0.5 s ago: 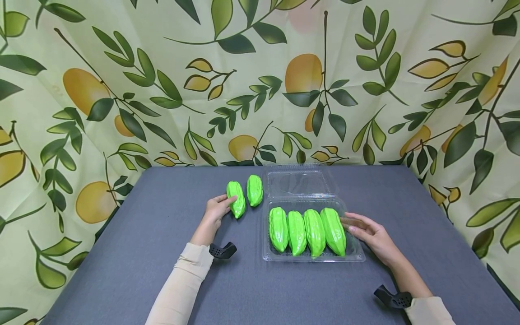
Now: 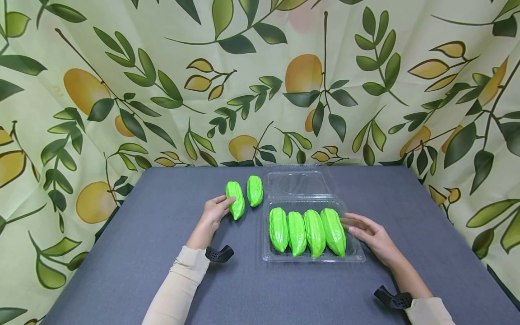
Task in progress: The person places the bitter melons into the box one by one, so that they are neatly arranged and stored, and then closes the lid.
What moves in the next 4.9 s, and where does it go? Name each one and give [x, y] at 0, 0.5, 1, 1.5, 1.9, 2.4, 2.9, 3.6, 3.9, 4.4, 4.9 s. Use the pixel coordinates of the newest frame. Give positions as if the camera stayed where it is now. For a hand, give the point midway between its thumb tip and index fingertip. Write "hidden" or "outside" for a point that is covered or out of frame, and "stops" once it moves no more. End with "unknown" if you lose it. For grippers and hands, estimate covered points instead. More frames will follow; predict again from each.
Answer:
green bitter melon: [236, 200] [238, 199] [242, 199] [248, 201] [253, 204] [261, 206] [270, 207] [280, 209] [283, 209] [293, 212] [300, 213]
left hand: [232, 198] [235, 197] [240, 196] [246, 199] [250, 201] [258, 203] [266, 203] [276, 205] [279, 205] [290, 207] [299, 209]

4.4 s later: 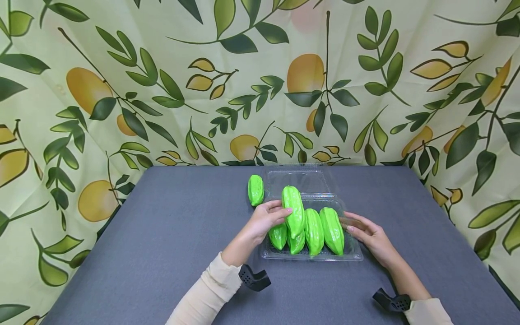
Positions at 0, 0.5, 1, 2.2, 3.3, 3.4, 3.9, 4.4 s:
green bitter melon: [293, 211] [300, 213] [310, 214] [321, 220] stops
left hand: [291, 207] [299, 209] [309, 211] [321, 215] [321, 217] [321, 217] [315, 215] [309, 211]

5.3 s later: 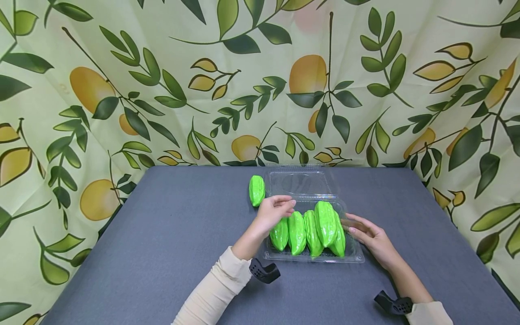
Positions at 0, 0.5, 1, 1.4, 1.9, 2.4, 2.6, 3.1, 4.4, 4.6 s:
left hand: [297, 202] [286, 197] [273, 192] [262, 189] [255, 188] [250, 190] [250, 191] [253, 191] stops

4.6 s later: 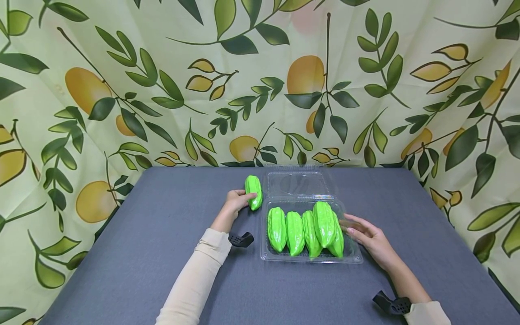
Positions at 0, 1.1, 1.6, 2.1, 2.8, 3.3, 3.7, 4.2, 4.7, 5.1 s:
green bitter melon: [253, 192] [252, 193] [253, 193] [253, 193] [254, 194] [256, 196] [258, 197] [261, 199] [264, 201] [267, 204]
left hand: [254, 194] [252, 195] [252, 194] [252, 194] [253, 195] [254, 197] [256, 198] [259, 200] [262, 202] [265, 204]

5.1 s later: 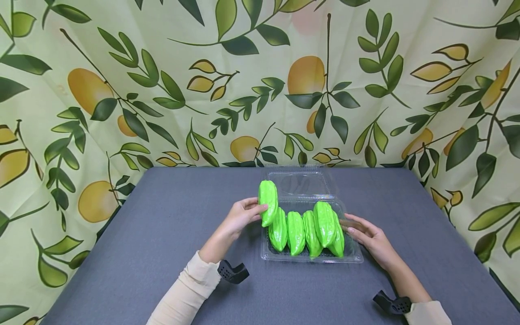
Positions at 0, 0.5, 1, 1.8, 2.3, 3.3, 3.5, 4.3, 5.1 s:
green bitter melon: [268, 203] [273, 205] [278, 209] [287, 212] [293, 215] [299, 218] [301, 218] [304, 221] [304, 223]
left hand: [266, 204] [271, 207] [276, 209] [284, 212] [291, 216] [298, 217] stops

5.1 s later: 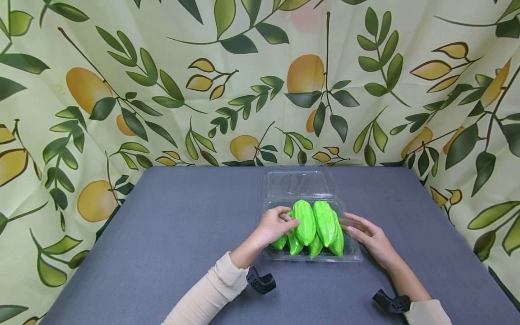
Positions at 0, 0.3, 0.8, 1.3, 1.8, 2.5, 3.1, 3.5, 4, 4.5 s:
green bitter melon: [324, 223] [322, 223] [311, 222] [304, 220] stops
green bitter melon: [304, 222] [303, 221] [292, 221] [284, 219] stops
clear plastic box with hinged lid: [306, 217] [304, 216] [294, 215] [287, 214] stops
left hand: [299, 217] [293, 217] [270, 211] [252, 204] [242, 198] [244, 190] [248, 189] stops
right hand: [350, 222] [348, 222] [337, 220] [328, 219] [332, 204] [326, 190] [321, 187] stops

